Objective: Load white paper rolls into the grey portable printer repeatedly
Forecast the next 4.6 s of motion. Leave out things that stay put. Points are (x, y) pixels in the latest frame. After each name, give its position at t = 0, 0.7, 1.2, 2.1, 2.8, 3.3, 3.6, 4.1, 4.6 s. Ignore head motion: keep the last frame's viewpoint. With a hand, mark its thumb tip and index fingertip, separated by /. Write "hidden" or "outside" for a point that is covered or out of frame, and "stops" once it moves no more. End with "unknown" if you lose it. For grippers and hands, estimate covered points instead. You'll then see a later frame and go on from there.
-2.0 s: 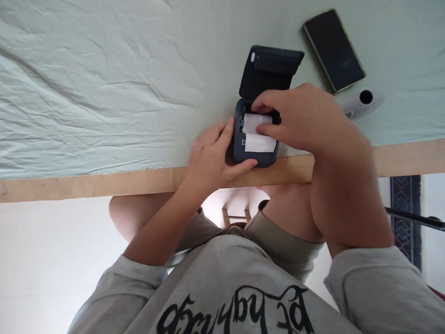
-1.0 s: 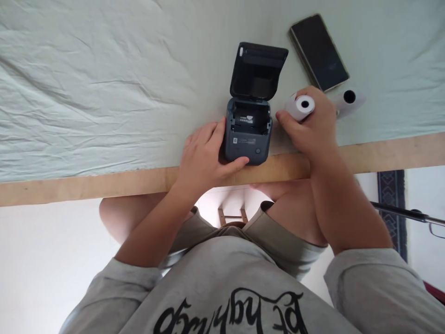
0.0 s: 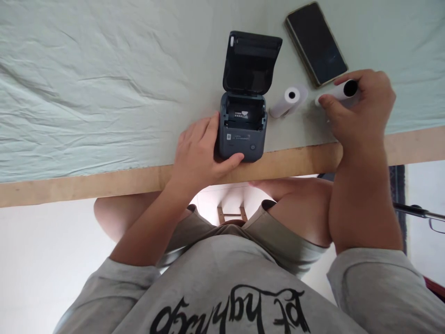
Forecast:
white paper roll with wide black core: (339, 94) (252, 96) (248, 101) (243, 112) (239, 125) (244, 139) stops
left hand: (239, 155)/(223, 114) (243, 157)/(220, 117) (242, 157)/(221, 118) (241, 156)/(218, 118) (236, 145)/(220, 117) (234, 145)/(220, 118) (234, 147)/(220, 116) (233, 146)/(220, 117) (239, 153)/(233, 115)
right hand: (320, 100)/(324, 88) (249, 108)/(237, 85) (251, 107)/(244, 108) (247, 115)/(244, 119) (244, 140)/(247, 148) (261, 116)/(261, 113) (257, 93)/(268, 61) (276, 96)/(286, 128) (275, 110)/(273, 106)

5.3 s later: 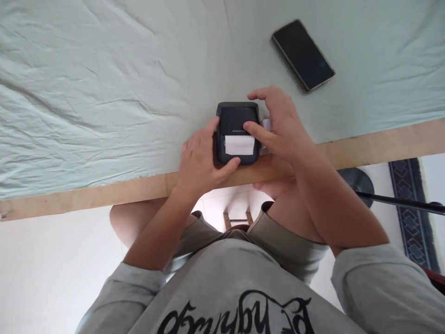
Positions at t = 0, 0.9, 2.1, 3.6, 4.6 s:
white paper roll with wide black core: (239, 145) (239, 145) (239, 145) (328, 104) (302, 101)
left hand: (236, 158)/(219, 119) (241, 170)/(220, 126) (234, 152)/(221, 123) (226, 151)/(220, 124) (228, 154)/(219, 124)
right hand: (245, 125)/(242, 103) (241, 167)/(243, 109) (256, 125)/(254, 98) (300, 104)/(317, 111) (267, 133)/(268, 119)

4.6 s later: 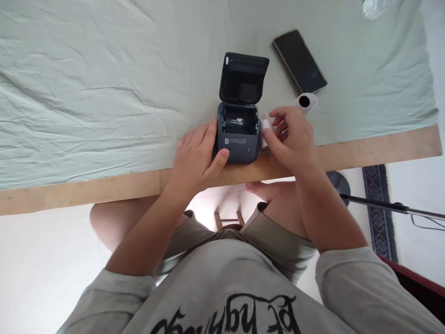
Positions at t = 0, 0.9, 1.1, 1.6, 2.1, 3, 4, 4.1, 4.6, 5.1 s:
white paper roll with narrow core: (266, 130) (273, 135) (287, 129) (271, 131) (271, 127) (272, 135) (278, 123) (257, 122) (244, 111) (241, 121)
right hand: (265, 134)/(267, 120) (271, 139)/(271, 135) (288, 125)/(276, 120) (265, 136)/(261, 126) (267, 137)/(261, 111) (271, 146)/(260, 130) (275, 127)/(278, 123) (256, 128)/(264, 125) (241, 117)/(246, 116) (241, 123)/(245, 124)

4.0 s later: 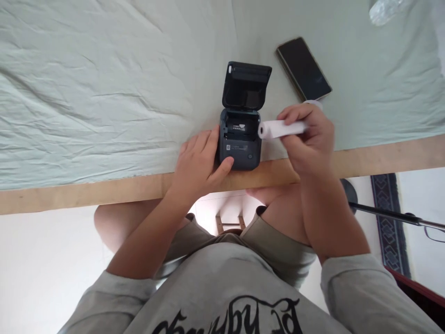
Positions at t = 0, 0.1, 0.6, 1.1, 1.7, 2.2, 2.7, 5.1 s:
white paper roll with narrow core: (281, 129) (260, 128) (249, 117) (244, 126) (240, 139) (242, 142) (242, 142) hidden
right hand: (277, 133)/(281, 130) (258, 134)/(266, 131) (244, 122)/(248, 122) (244, 129)/(247, 130) (241, 156)/(246, 160) (265, 118)/(271, 88) (260, 118)/(257, 103) unknown

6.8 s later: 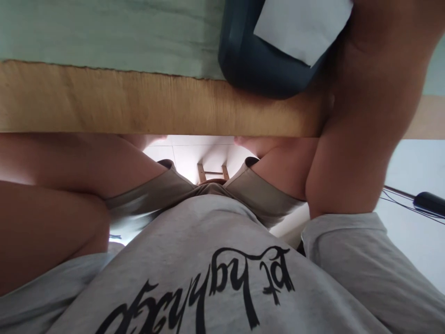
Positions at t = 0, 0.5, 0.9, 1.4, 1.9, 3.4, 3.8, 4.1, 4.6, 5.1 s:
grey portable printer: hidden hidden outside outside outside outside outside outside (281, 0) (277, 3)
white paper roll with narrow core: hidden hidden hidden (302, 11) (306, 3) (306, 3) (306, 3) (306, 3) (306, 3) outside

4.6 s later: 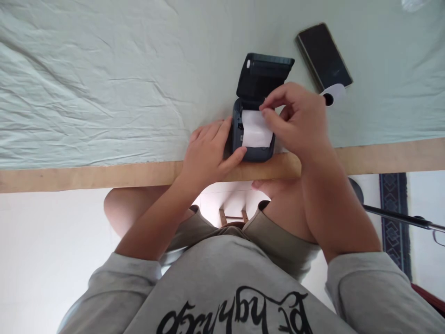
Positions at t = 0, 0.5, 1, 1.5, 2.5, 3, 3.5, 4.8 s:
white paper roll with narrow core: (257, 126) (254, 126) (326, 101) (307, 118) (287, 114) stops
white paper roll with wide black core: (329, 98) (329, 98) (329, 98) (329, 98) (319, 102) (307, 105) (311, 108) (322, 107)
left hand: (244, 148)/(234, 120) (242, 147)/(233, 121) (246, 165)/(244, 127) (247, 164)/(240, 129) (245, 161)/(241, 127) stops
right hand: (259, 109)/(264, 107) (260, 126)/(250, 112) (320, 108)/(324, 86) (281, 124)/(299, 120) (307, 113)/(324, 89) (298, 123)/(302, 95) (302, 119)/(309, 88) (306, 126)/(330, 86)

